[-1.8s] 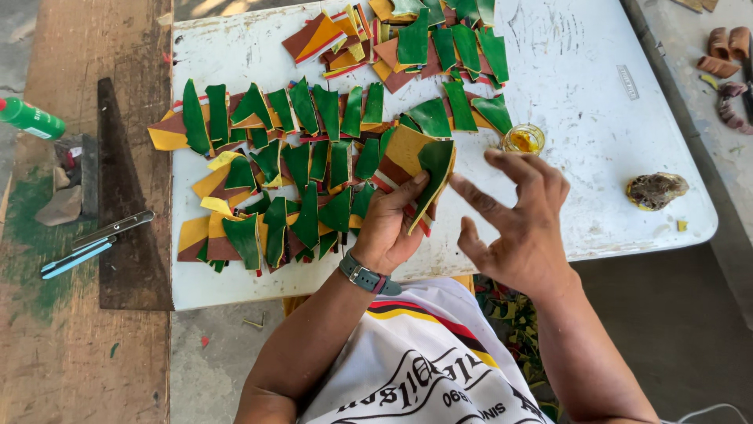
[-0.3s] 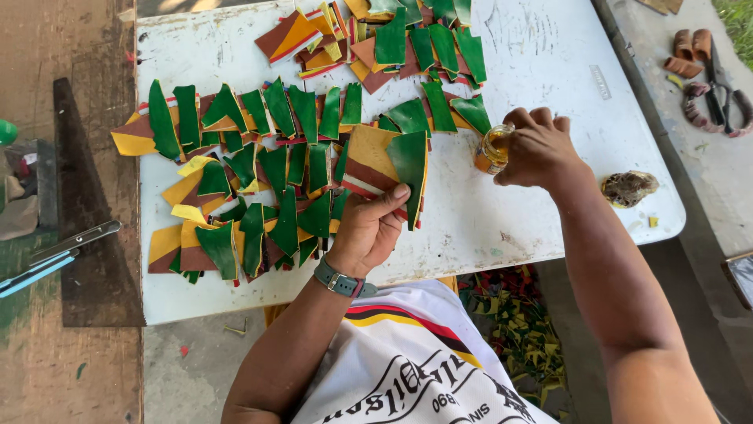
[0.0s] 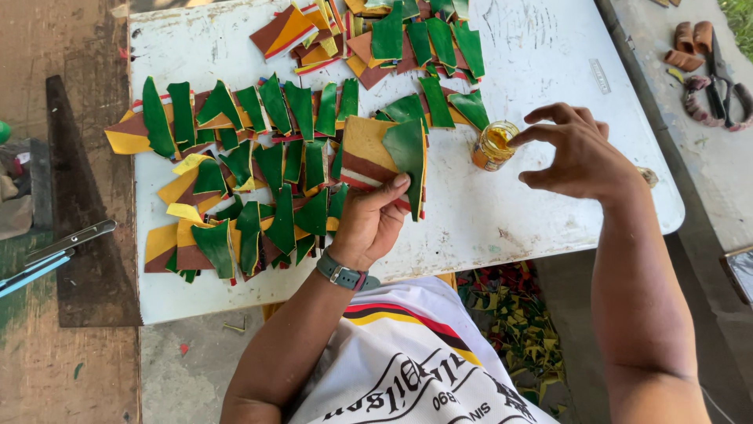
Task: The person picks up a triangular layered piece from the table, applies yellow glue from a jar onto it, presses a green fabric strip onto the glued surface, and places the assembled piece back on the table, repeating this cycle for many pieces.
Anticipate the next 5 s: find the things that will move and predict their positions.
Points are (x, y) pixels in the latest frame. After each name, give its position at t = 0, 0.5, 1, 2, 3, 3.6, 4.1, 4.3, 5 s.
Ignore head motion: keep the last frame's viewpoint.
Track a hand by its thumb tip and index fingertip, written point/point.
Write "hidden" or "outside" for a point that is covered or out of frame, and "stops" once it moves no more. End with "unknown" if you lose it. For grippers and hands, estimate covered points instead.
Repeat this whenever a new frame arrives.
layered brown and yellow piece with pointed green patch: (384, 158) (408, 156) (403, 156) (384, 152) (391, 161) (403, 168) (391, 172) (384, 174) (377, 164)
left hand: (401, 182)/(395, 156) (424, 184)/(419, 154) (422, 181)/(416, 152) (404, 175)/(399, 159) (405, 186)/(404, 161) (410, 191)/(414, 178) (400, 197)/(401, 181) (392, 197)/(393, 177) (388, 185)/(389, 176)
right hand: (523, 178)/(511, 143) (486, 252)/(463, 192) (470, 264)/(455, 221) (422, 277)/(432, 228) (429, 256)/(435, 203) (433, 263)/(439, 220) (485, 194)/(498, 167) (496, 171)/(494, 149) (450, 220)/(452, 161)

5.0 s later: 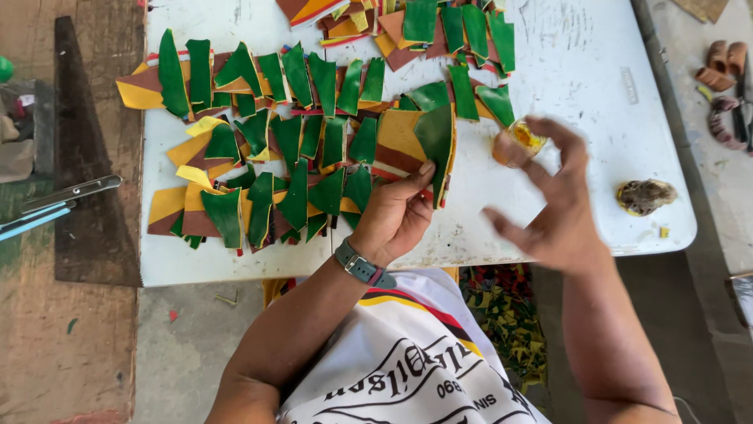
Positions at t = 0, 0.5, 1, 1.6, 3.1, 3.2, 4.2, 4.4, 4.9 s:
layered brown and yellow piece with pointed green patch: (415, 146) (420, 154) (412, 150) (449, 154) (427, 149) (424, 147) (401, 137) (419, 148) (443, 174)
left hand: (424, 168)/(426, 160) (428, 179)/(430, 166) (425, 177)/(420, 149) (454, 182)/(459, 160) (447, 182)/(437, 141) (447, 181)/(435, 141) (427, 166)/(418, 138) (425, 175)/(429, 158) (440, 201)/(451, 186)
right hand: (490, 211)/(504, 149) (459, 234)/(459, 189) (522, 179)/(527, 145) (546, 243)/(551, 187) (481, 255)/(491, 184) (484, 254)/(493, 184) (467, 283)/(460, 230) (460, 270)/(464, 221) (500, 248)/(505, 197)

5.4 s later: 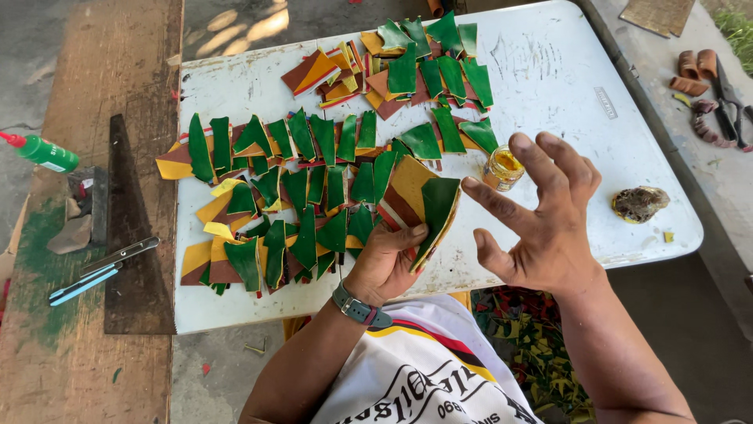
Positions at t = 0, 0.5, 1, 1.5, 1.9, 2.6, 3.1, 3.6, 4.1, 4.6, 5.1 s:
layered brown and yellow piece with pointed green patch: (421, 207) (394, 192) (168, 156) (133, 181) (148, 184) (148, 164) (152, 163) stops
layered brown and yellow piece with long green strip: (309, 73) (309, 73) (309, 73) (309, 73) (309, 73) (309, 73) (309, 73) (315, 68) (321, 63) (278, 42) (381, 185)
left hand: (420, 227)/(428, 202) (399, 216)/(388, 189) (169, 167)/(158, 161) (124, 190)/(113, 188) (135, 187)/(126, 186) (142, 163)/(106, 171) (159, 117)/(139, 114) (334, 72)/(312, 33) (334, 53)/(333, 38) (267, 1)/(268, 0) (349, 143)/(344, 135)
right hand: (471, 236)/(467, 189) (443, 259)/(432, 221) (452, 240)/(458, 206) (441, 244)/(449, 211) (434, 241)/(445, 211) (425, 242)/(436, 204) (430, 234)/(438, 199) (440, 210)/(449, 176) (451, 205)/(461, 173) (450, 210)/(460, 174) (406, 177)/(437, 117)

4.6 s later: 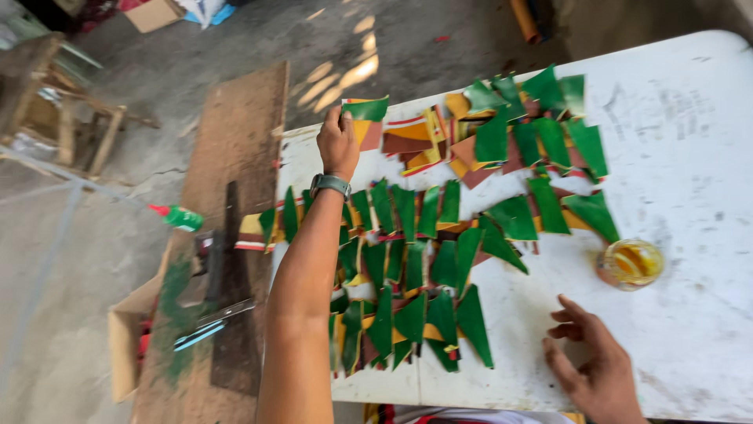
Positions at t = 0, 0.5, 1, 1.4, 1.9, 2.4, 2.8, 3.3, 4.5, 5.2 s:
layered brown and yellow piece with long green strip: (365, 121) (464, 294) (455, 324) (458, 342) (467, 354) (478, 359) (510, 333) (524, 351) (554, 356) (512, 382)
left hand: (353, 111)/(355, 108) (428, 286)/(423, 271) (426, 332)/(421, 321) (420, 350)/(421, 339) (427, 360)/(417, 358) (451, 366)/(424, 323) (499, 407)/(507, 332) (546, 380)/(545, 353) (573, 371)/(575, 349) (496, 378)/(502, 354)
right hand: (550, 345)/(565, 299) (494, 329)/(535, 258) (485, 359)/(522, 293) (497, 380)/(541, 327) (506, 381)/(542, 326) (503, 396)/(532, 321) (551, 383)/(585, 312) (557, 389)/(605, 325) (708, 415)/(724, 358) outside

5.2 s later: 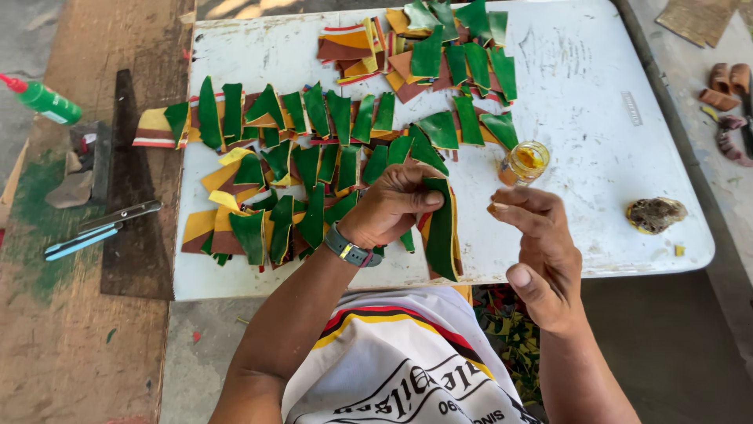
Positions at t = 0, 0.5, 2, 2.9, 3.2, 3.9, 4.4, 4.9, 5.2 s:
layered brown and yellow piece with long green strip: (439, 228) (430, 244) (415, 233) (453, 237) (440, 244) (443, 234) (452, 197) (495, 168) (486, 171)
left hand: (435, 198)/(441, 177) (433, 214)/(446, 198) (420, 211)/(424, 206) (453, 207)/(463, 198) (444, 214)/(457, 200) (448, 206)/(453, 202) (443, 176)/(440, 147) (470, 198)/(487, 174) (493, 189)/(493, 177)
right hand: (507, 268)/(497, 212) (477, 251)/(469, 190) (534, 192)/(530, 155) (504, 281)/(487, 215) (485, 256)/(481, 198) (476, 264)/(478, 220) (482, 214)/(529, 153) (523, 188)/(572, 144) (518, 188)/(563, 150)

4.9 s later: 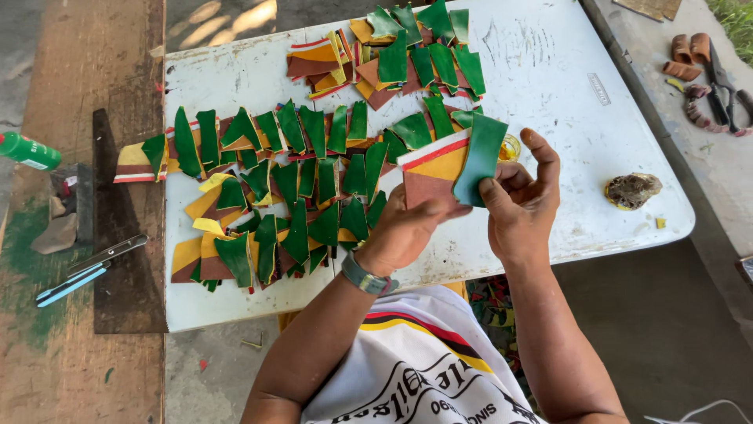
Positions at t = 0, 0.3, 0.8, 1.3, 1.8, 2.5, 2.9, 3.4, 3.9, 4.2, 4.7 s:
layered brown and yellow piece with long green strip: (452, 167) (447, 170) (443, 170) (397, 167) (401, 165) (409, 161) (410, 168) (395, 157) (409, 162) (415, 164) (409, 159)
left hand: (429, 200)/(446, 174) (454, 188)/(457, 176) (462, 204)/(456, 176) (401, 182)/(395, 164) (403, 176)/(398, 161) (409, 173)/(408, 159) (406, 181)/(405, 163) (393, 174)/(395, 163) (405, 177)/(396, 172) (411, 180)/(409, 162) (407, 179)/(401, 165)
right hand: (482, 184)/(523, 136) (479, 183)/(517, 142) (475, 185)/(503, 147) (497, 186)/(495, 152) (517, 187)/(509, 145) (447, 233)/(437, 183) (475, 197)/(483, 135) (496, 181)/(495, 159) (520, 203)/(510, 162) (462, 243)/(450, 183) (447, 243)/(431, 196)

